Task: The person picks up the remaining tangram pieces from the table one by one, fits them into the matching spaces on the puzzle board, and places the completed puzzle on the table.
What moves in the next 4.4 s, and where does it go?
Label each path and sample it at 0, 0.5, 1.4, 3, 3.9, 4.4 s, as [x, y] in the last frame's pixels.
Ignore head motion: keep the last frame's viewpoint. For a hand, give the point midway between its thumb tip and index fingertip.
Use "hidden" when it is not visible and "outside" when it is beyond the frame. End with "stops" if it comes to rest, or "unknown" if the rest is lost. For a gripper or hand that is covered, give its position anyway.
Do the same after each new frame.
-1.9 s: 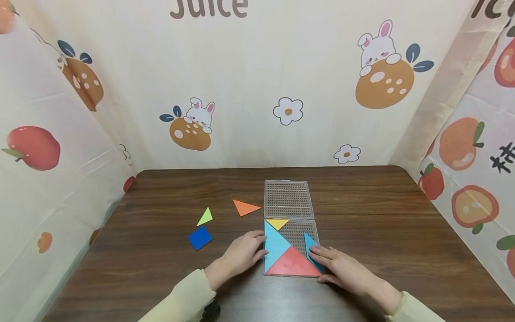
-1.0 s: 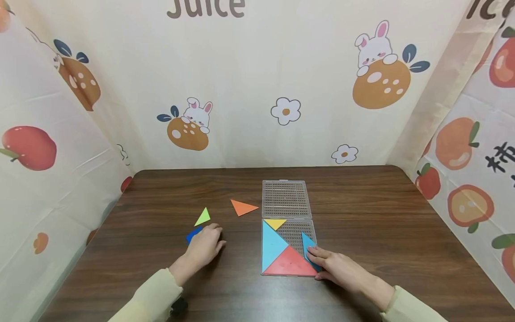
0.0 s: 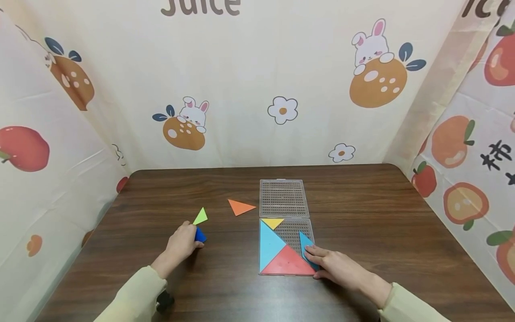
dark blue square tangram piece: [198, 236] [198, 236] [200, 232] [251, 231] [278, 233] [286, 232]
left hand: [197, 244] [197, 245] [196, 241] [252, 240] [276, 242] [284, 240]

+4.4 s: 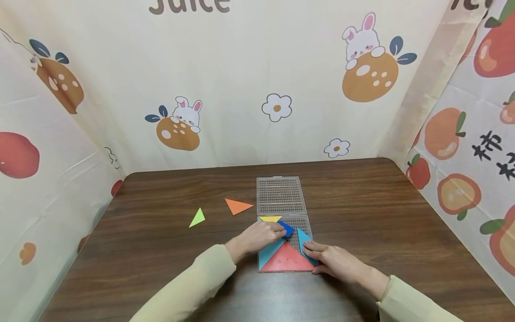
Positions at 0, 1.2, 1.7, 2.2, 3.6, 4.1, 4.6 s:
left hand: [283, 237] [283, 238] [283, 240] [283, 240] [236, 217] [218, 213] [205, 217]

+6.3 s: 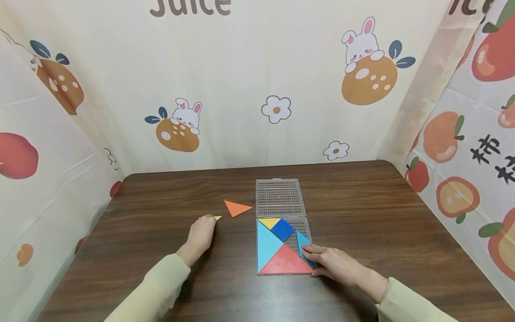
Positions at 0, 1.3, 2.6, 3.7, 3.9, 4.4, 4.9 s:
left hand: [209, 228] [210, 228] [218, 223] stops

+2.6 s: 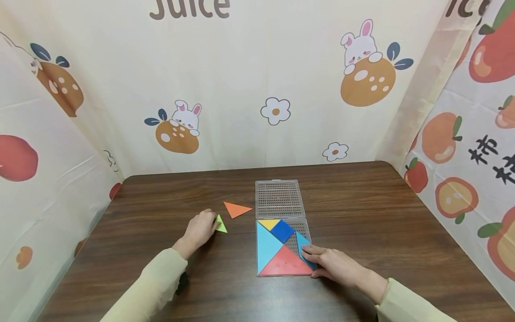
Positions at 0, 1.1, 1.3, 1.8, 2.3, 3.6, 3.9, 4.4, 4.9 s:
small lime green triangle tangram piece: [220, 224] [220, 224] [220, 225] [219, 226] [218, 227] [231, 230] [241, 232] [260, 236] [274, 237]
left hand: [218, 224] [219, 226] [220, 226] [219, 227] [219, 228] [230, 227] [240, 230] [260, 232] [273, 233]

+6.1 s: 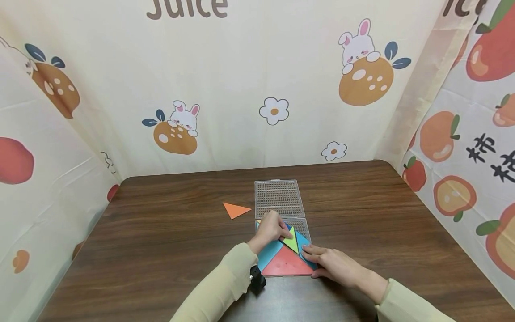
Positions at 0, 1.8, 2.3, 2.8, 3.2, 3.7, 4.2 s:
left hand: [290, 238] [291, 241] [284, 233] [259, 222] [251, 216] [249, 220] [243, 226]

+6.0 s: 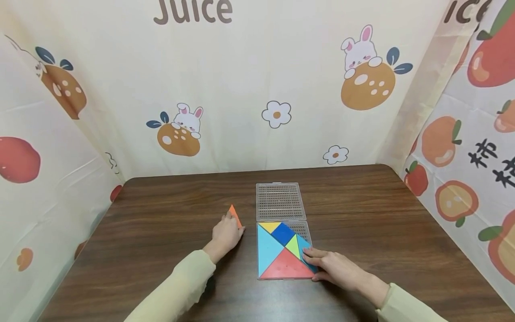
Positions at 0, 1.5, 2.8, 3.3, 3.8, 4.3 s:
orange triangle tangram piece: [233, 218] [234, 222] [234, 229] stops
left hand: [238, 227] [232, 234] [228, 230] [231, 227] [228, 231] [226, 231]

